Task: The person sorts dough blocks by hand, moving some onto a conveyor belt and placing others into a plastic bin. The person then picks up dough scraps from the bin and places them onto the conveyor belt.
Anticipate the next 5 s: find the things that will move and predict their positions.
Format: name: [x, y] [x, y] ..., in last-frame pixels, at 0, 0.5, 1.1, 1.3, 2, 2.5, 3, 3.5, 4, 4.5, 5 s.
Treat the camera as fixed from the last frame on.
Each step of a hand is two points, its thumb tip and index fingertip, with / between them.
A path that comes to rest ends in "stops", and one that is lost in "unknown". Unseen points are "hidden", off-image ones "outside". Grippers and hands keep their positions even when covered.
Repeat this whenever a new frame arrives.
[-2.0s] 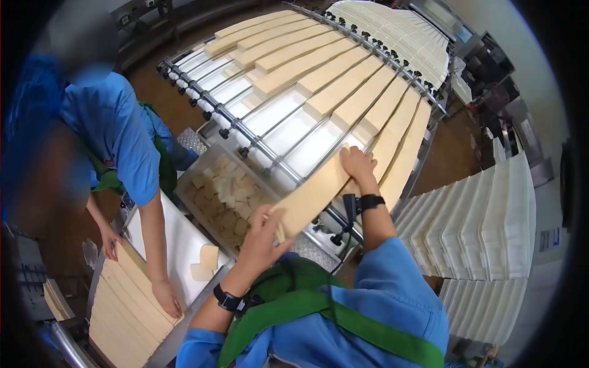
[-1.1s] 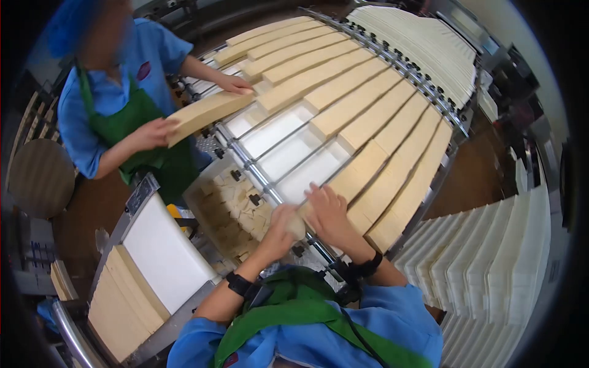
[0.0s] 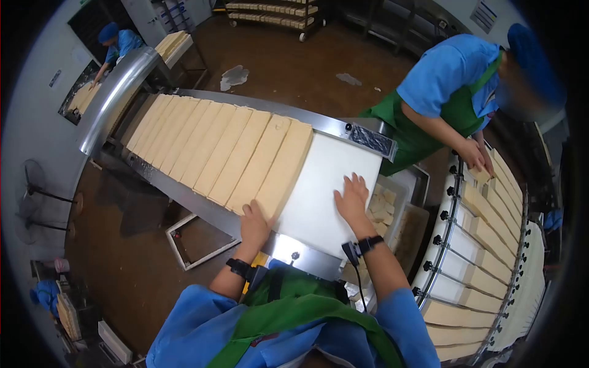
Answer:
long pale dough block: [285, 170] [287, 175] [365, 214] [416, 235] [469, 248] [483, 261] [483, 260] [480, 257] [482, 261] [481, 261] [475, 253]
long pale dough block: [241, 158] [241, 158] [241, 158] [241, 158] [241, 158] [241, 158] [241, 158] [241, 158] [241, 158] [241, 158] [288, 176]
small square dough scrap: hidden hidden hidden hidden [458, 229] [439, 235] hidden hidden hidden hidden hidden
left hand: [274, 219]/[254, 202] [278, 224]/[259, 205] [327, 237]/[325, 209] [372, 244]/[378, 214] [453, 236]/[462, 223] [434, 235]/[445, 225] [353, 267]/[354, 265] [349, 271]/[351, 268] [351, 268]/[351, 265] [344, 263]/[345, 259] [276, 221]/[257, 206]
right hand: [336, 193]/[346, 178] [288, 139]/[301, 126] [391, 194]/[414, 198] [443, 229]/[459, 240] [473, 250]/[480, 256] [455, 238]/[461, 232] [454, 235]/[459, 231] [455, 235]/[461, 231] [452, 235]/[455, 230] [454, 235]/[455, 231] [416, 226]/[418, 219]

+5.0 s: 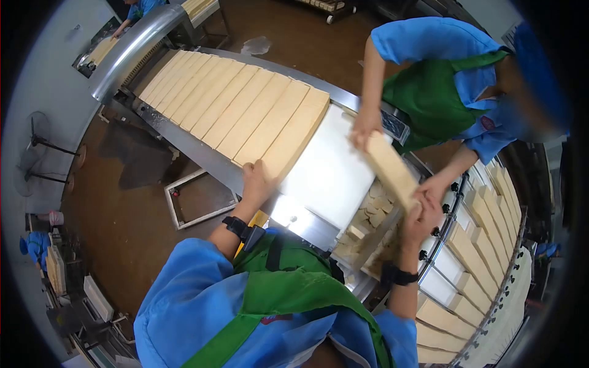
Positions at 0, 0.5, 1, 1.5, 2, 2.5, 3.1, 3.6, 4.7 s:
long pale dough block: [296, 138] [296, 135] [313, 147] [404, 215] [445, 289] [441, 292] [448, 299] stops
long pale dough block: [272, 124] [272, 124] [272, 124] [272, 124] [272, 124] [272, 124] [298, 138] [301, 140] [445, 252]
small square dough scrap: hidden hidden hidden hidden [432, 271] [429, 259] hidden hidden hidden
left hand: [277, 179]/[260, 162] [282, 183]/[266, 164] [290, 188]/[278, 162] [346, 213]/[355, 181] [424, 279]/[441, 270] [422, 261]/[436, 251] [276, 179]/[261, 164] [285, 187]/[268, 167] [403, 239]/[424, 214]
right hand: [418, 206]/[421, 198] [310, 116]/[325, 103] [340, 120]/[362, 118] [427, 215]/[440, 230] [451, 295]/[453, 303] [450, 286]/[455, 299] [366, 193]/[380, 180] [310, 107]/[325, 96] [463, 255]/[464, 271]

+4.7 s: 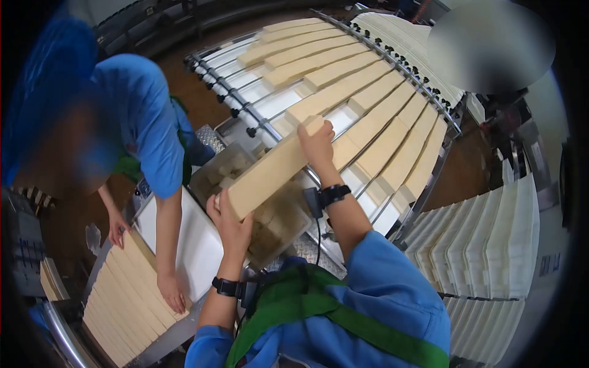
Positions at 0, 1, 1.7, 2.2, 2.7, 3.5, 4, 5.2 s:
long pale dough block: [274, 167] [330, 125] stops
long pale dough block: hidden [162, 266] [141, 283] [131, 290] [143, 268] [375, 249] [395, 236] [429, 207]
left hand: [249, 213]/[224, 189] [259, 176]/[250, 158] [184, 310]/[168, 319] [183, 303]/[165, 308] [185, 292]/[167, 290] [331, 284]/[348, 282] [345, 286]/[366, 285] [369, 268]/[374, 263]
right hand: [301, 127]/[325, 122] [298, 151]/[304, 129] [200, 228]/[193, 208] [129, 254]/[122, 237] [152, 220]/[160, 192] [399, 204]/[404, 204] [406, 198]/[406, 195] [396, 235]/[404, 216]

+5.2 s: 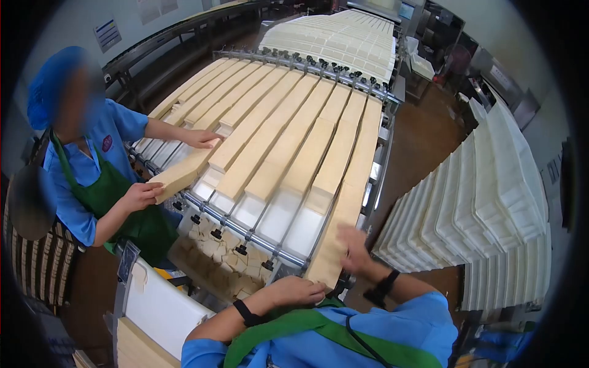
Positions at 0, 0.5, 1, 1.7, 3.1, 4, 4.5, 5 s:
long pale dough block: [339, 230] [324, 240] [294, 251] [301, 252] [303, 243] [311, 239] [326, 228] [315, 228]
small square dough scrap: [318, 288] [262, 277] hidden hidden hidden hidden hidden hidden
left hand: [313, 300]/[317, 294] [250, 279]/[256, 274] [192, 312]/[180, 311] [186, 327]/[178, 337] [224, 301]/[221, 300] stops
right hand: [337, 257]/[337, 236] [323, 287]/[315, 287] [325, 282]/[319, 284] [327, 275]/[325, 275] [325, 278]/[323, 278] [326, 279]/[324, 279] [327, 276]/[324, 277] [324, 274]/[323, 272]

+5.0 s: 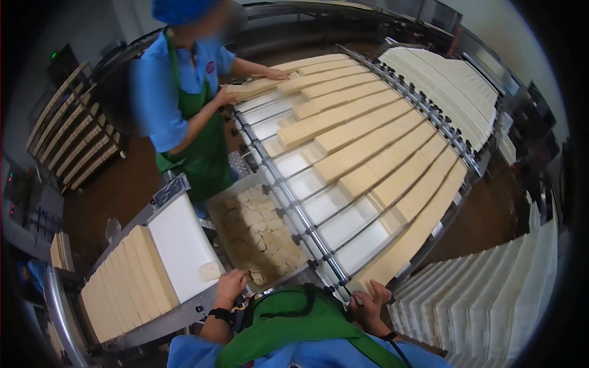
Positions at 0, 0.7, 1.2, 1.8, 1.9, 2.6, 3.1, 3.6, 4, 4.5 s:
long pale dough block: [391, 258] [381, 269] [373, 272] [398, 251] [396, 253] [283, 288] stops
long pale dough block: hidden hidden [141, 276] [141, 276] [141, 276] [145, 272] [140, 270] [139, 275] [165, 256] [265, 239]
left hand: [245, 276]/[244, 275] [247, 276]/[247, 273] [246, 277]/[246, 274] [247, 279]/[247, 274] [248, 280]/[246, 277] [169, 301]/[152, 308] [170, 298]/[149, 300] [172, 300]/[151, 299] [179, 293]/[163, 286] [239, 271]/[227, 242]
right hand: [354, 298]/[355, 297] [359, 292]/[359, 293] [360, 290]/[362, 290] [379, 274]/[386, 263] [378, 273]/[385, 262] [265, 263]/[261, 259] [167, 256]/[164, 239] [127, 251]/[127, 236] [167, 227]/[174, 204] [313, 208]/[342, 205]

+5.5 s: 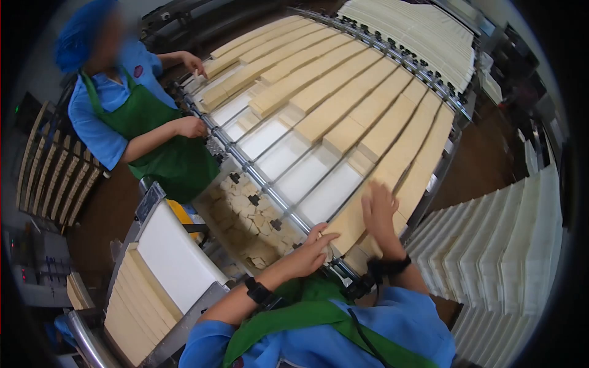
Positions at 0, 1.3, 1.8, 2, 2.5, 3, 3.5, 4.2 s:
long pale dough block: [366, 204] [347, 226] [345, 227] [344, 229] [327, 249] [274, 268] stops
long pale dough block: hidden [140, 303] [140, 303] [140, 303] [140, 303] [145, 295] [141, 296] [155, 269]
left hand: [324, 258]/[338, 236] [239, 272]/[238, 271] [237, 272]/[235, 271] [239, 273]/[236, 273] [234, 279]/[235, 276] [176, 316]/[165, 325] [178, 310]/[164, 315] [182, 304]/[164, 297]
right hand: [365, 202]/[373, 184] [334, 247]/[331, 240] [337, 244]/[334, 237] [340, 243]/[337, 236] [319, 248]/[313, 240] [229, 269]/[224, 267] [155, 271]/[146, 256] [151, 238]/[154, 218]

